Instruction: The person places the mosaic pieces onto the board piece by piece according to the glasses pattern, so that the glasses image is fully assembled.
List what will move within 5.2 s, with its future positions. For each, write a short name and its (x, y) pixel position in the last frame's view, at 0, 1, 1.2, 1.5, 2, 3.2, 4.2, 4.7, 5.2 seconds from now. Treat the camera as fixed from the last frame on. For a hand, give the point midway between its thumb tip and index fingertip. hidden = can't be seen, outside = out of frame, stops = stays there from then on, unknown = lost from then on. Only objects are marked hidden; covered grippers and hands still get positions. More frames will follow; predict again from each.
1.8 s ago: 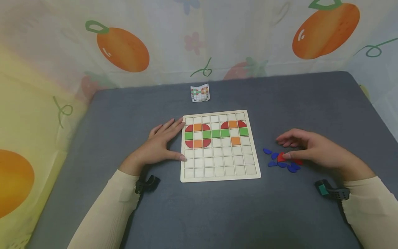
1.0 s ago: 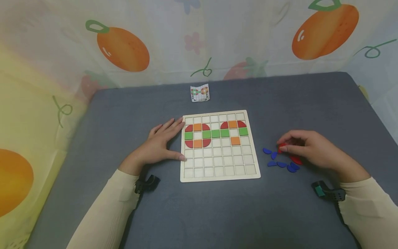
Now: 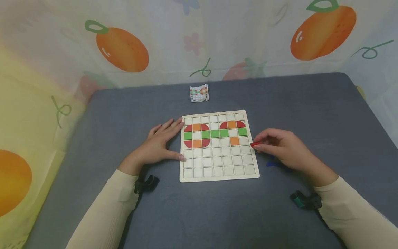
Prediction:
red quarter-circle tile: (254, 145) (224, 140) stops
red quarter-circle tile: (295, 160) (295, 160) (295, 160) (295, 160) (295, 160) (295, 160) (290, 157) (285, 145) (279, 137)
right hand: (249, 146) (222, 139) (221, 140) (221, 140) (221, 136) (285, 127) (284, 158) (280, 147) (275, 137)

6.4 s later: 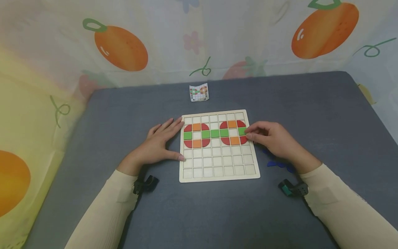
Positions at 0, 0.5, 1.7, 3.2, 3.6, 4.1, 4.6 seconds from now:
blue semicircle tile: (266, 151) (266, 151) (265, 146) (265, 139) (259, 134) (228, 149) (198, 151)
right hand: (242, 135) (246, 131) (259, 147) (260, 141) (254, 137) (225, 151) (195, 153)

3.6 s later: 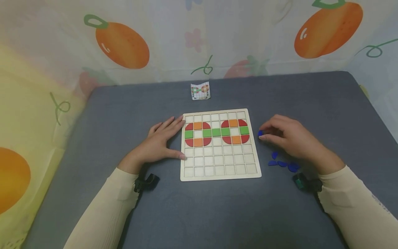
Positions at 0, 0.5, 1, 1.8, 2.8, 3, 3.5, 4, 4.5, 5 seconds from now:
blue semicircle tile: (261, 133) (230, 148) (199, 150) (191, 153) stops
blue semicircle tile: (275, 155) (275, 155) (275, 155) (275, 155) (275, 155) (275, 155) (275, 155) (275, 155) (275, 153) (272, 147)
right hand: (256, 137) (227, 150) (196, 152) (186, 154) (205, 137) (224, 130) (260, 122) (269, 133) (267, 154) (267, 148)

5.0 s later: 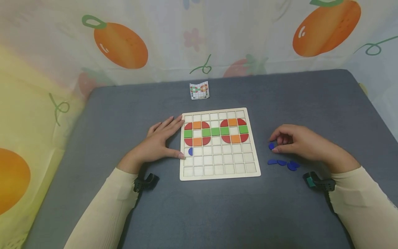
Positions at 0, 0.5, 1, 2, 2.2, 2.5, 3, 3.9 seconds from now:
blue semicircle tile: (272, 146) (266, 142) (259, 137) (206, 161) (196, 162) (190, 161) stops
right hand: (267, 147) (264, 144) (256, 140) (203, 163) (194, 163) (188, 162) (186, 164) (212, 135)

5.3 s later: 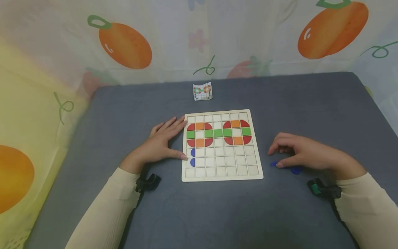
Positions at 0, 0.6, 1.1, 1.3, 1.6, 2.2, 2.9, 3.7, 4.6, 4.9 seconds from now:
blue semicircle tile: (274, 164) (268, 153) (267, 151) (267, 149) (268, 146) (264, 143) (224, 167) (198, 171) stops
right hand: (268, 160) (264, 151) (262, 153) (262, 151) (263, 149) (260, 146) (222, 169) (197, 172) (195, 172) (196, 163)

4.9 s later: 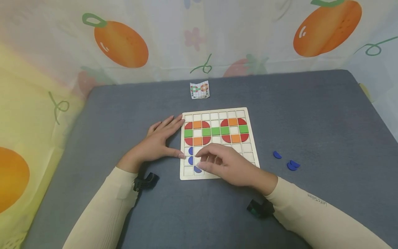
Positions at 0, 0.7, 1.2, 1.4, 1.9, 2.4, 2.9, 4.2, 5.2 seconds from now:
blue semicircle tile: (277, 155) (277, 155) (277, 155) (277, 155) (277, 155) (277, 155) (274, 157) (251, 142) (245, 147)
right hand: (194, 162) (237, 134) (274, 120) (277, 121) (271, 139) (273, 156) (269, 159) (246, 145) (245, 149)

